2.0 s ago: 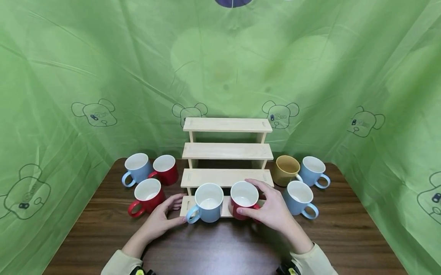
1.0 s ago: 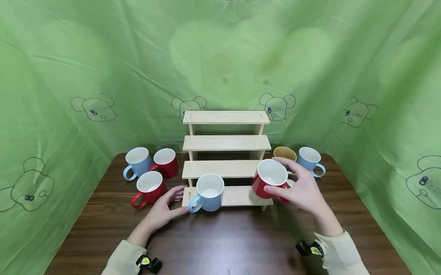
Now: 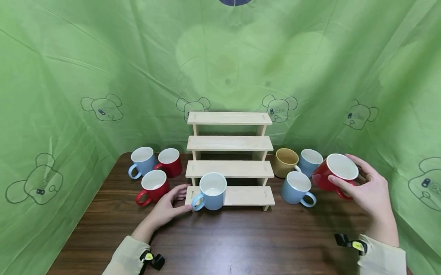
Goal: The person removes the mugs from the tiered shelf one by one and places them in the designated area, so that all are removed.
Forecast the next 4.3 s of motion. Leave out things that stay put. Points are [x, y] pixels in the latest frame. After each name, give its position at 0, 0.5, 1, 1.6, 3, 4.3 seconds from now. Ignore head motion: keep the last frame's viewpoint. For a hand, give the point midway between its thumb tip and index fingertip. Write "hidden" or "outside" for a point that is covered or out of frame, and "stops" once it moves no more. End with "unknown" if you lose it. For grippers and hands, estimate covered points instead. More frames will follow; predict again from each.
red mug with white interior: [335, 173] [333, 177] [329, 182] [326, 185] stops
right hand: [342, 168] [338, 173] [333, 178] [330, 180] [329, 182] [266, 197]

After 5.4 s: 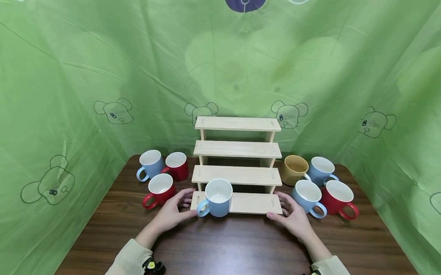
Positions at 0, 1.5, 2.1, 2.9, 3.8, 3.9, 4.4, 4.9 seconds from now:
light blue mug with white interior: [218, 197] [218, 197] [218, 197] [218, 197] [218, 197] [218, 197] [216, 197] [200, 187]
left hand: [194, 202] [207, 190] [213, 192] [218, 192] [221, 193] [221, 193] [218, 193] [201, 183]

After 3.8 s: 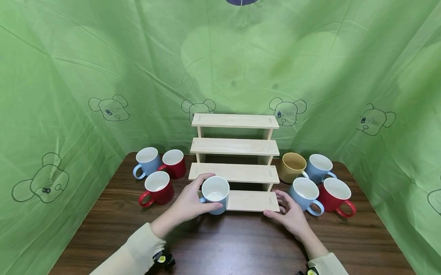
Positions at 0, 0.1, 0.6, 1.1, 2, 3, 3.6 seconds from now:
light blue mug with white interior: [215, 195] [215, 195] [213, 195] [196, 185] [143, 166] [125, 180] [128, 186]
left hand: [217, 191] [217, 191] [215, 191] [197, 181] [140, 161] [120, 175] [125, 181]

